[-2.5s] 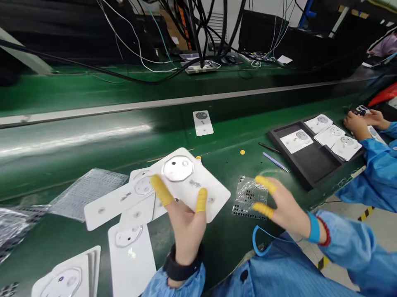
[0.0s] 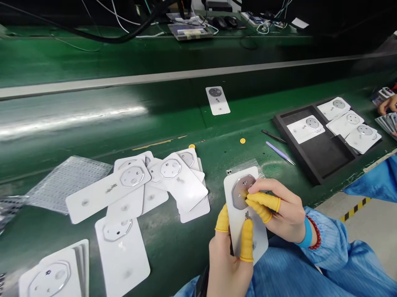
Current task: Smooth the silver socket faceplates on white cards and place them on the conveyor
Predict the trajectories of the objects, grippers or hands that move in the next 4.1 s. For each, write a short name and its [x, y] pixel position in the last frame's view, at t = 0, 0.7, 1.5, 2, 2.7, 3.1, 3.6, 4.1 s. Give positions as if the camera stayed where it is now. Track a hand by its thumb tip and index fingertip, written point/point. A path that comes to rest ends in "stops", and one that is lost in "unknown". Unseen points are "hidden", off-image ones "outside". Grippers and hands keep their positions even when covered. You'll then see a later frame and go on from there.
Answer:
white card with silver faceplate: [246, 214] [254, 231] [254, 234] [202, 217] [249, 209] [249, 209] [249, 209] [241, 222]
clear sheet of black dot stickers: [243, 169] [243, 169] [243, 169] [245, 185] [252, 205] [253, 208] [250, 204] [251, 192]
left hand: [249, 220]/[231, 197] [256, 226]/[242, 201] [255, 225]/[244, 204] [207, 213]/[189, 197] [250, 196]/[249, 205] [247, 199]/[245, 204] [246, 191]/[246, 198] [242, 216]/[213, 192]
right hand: [254, 204]/[245, 201] [263, 218]/[250, 206] [268, 219]/[251, 208] [252, 198]/[247, 185] [255, 197]/[247, 197] [257, 202]/[248, 202] [253, 199]/[246, 199] [260, 189]/[257, 189]

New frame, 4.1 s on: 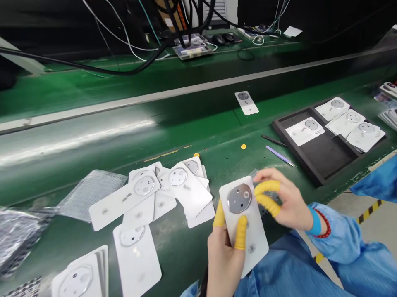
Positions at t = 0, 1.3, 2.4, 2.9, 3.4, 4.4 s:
white card with silver faceplate: [244, 224] [265, 245] [306, 127] stops
white card with silver faceplate: [246, 102] [246, 102] [246, 102] [247, 89] [197, 195] [242, 201]
clear sheet of black dot stickers: [259, 194] [259, 194] [259, 194] [259, 194] [249, 201] [245, 199]
left hand: [245, 219]/[218, 197] [265, 226]/[251, 206] [212, 185]/[206, 175] [212, 189]/[208, 178] [208, 196]/[202, 182] [246, 194]/[249, 196]
right hand: [260, 192]/[257, 192] [265, 220]/[251, 213] [275, 105]/[281, 102] [244, 96]/[247, 97] [254, 206]/[249, 188] [250, 193]/[245, 190]

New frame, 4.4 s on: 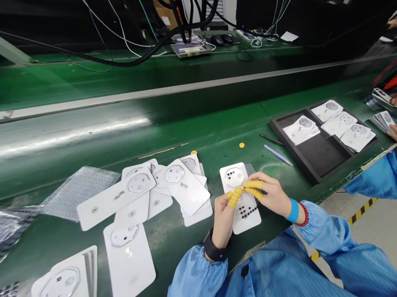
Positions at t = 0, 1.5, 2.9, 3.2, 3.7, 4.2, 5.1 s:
white card with silver faceplate: [240, 198] [240, 198] [248, 220] [249, 224] [254, 235] [258, 236] [262, 241]
clear sheet of black dot stickers: [244, 195] [242, 194] [244, 173] stops
left hand: [244, 191]/[247, 193] [240, 189]/[243, 194] [253, 217]/[239, 198] [256, 217]/[244, 199] [259, 223]/[248, 204] [264, 225]/[254, 207] [268, 226]/[254, 208]
right hand: [248, 190]/[243, 187] [250, 191]/[241, 191] [257, 206]/[246, 207] [257, 206]/[246, 205] [264, 214]/[248, 205] [264, 214]/[253, 207] [264, 212]/[259, 211]

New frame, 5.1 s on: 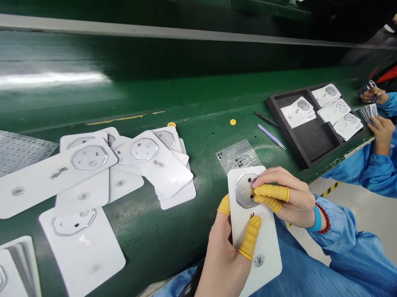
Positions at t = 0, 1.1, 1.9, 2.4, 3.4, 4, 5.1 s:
white card with silver faceplate: [254, 229] [259, 236] [257, 235] [254, 236] [228, 188] [228, 188] [248, 206]
clear sheet of black dot stickers: [238, 158] [238, 158] [238, 158] [238, 158] [232, 177] [232, 181] [249, 149]
left hand: [261, 213]/[245, 193] [268, 221]/[243, 188] [268, 223]/[245, 191] [265, 220]/[247, 193] [228, 173]/[231, 170] [226, 171]/[228, 174] [250, 200]/[232, 176]
right hand: [258, 199]/[253, 197] [266, 202]/[260, 201] [265, 235]/[256, 212] [267, 233]/[250, 211] [241, 178]/[235, 175] [245, 178]/[239, 181] [252, 190]/[244, 186]

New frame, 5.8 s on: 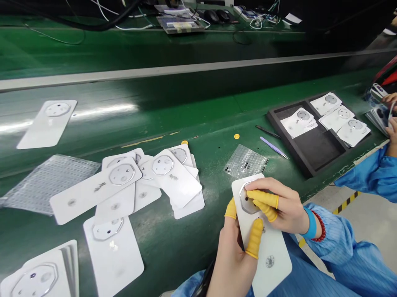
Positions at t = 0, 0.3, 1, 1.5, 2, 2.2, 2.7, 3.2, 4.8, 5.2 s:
white card with silver faceplate: [261, 233] [262, 235] [264, 188] [298, 123] stops
white card with silver faceplate: [48, 124] [48, 124] [48, 124] [48, 124] [48, 124] [48, 124] [48, 124] [48, 124] hidden [232, 194]
clear sheet of black dot stickers: [246, 163] [246, 163] [246, 163] [246, 163] [242, 175] [233, 180] [226, 189] [229, 189] [213, 180] [213, 180]
left hand: [263, 220]/[247, 193] [266, 228]/[250, 199] [246, 189]/[231, 172] [229, 189]/[222, 181] [237, 188]/[239, 187] [233, 183]/[236, 178] [231, 181]/[235, 182] [234, 183]/[234, 178] unknown
right hand: [260, 206]/[245, 199] [261, 214]/[245, 207] [270, 173]/[274, 150] [299, 123]/[304, 121] [248, 186]/[243, 182] [243, 197]/[237, 190] [239, 188]/[235, 190] [249, 184]/[237, 186] unknown

